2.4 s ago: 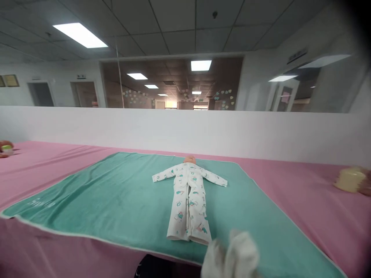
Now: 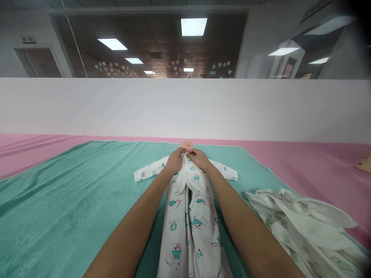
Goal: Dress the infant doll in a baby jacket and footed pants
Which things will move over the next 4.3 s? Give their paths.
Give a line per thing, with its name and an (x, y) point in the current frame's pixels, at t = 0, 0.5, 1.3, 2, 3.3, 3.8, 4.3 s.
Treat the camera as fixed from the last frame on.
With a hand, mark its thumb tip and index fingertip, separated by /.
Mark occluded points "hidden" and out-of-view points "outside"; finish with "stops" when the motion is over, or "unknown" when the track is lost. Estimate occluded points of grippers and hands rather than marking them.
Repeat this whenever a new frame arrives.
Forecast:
left hand: (180, 156)/(187, 150) (183, 154)/(189, 152) (179, 166)/(187, 163) (179, 170)/(188, 167) (183, 175)/(190, 176) (177, 176)/(183, 178) (136, 169)/(138, 167)
right hand: (187, 154)/(188, 156) (190, 154)/(191, 153) (188, 169)/(188, 172) (192, 166)/(194, 169) (190, 179)/(194, 183) (196, 174)/(199, 179) unknown

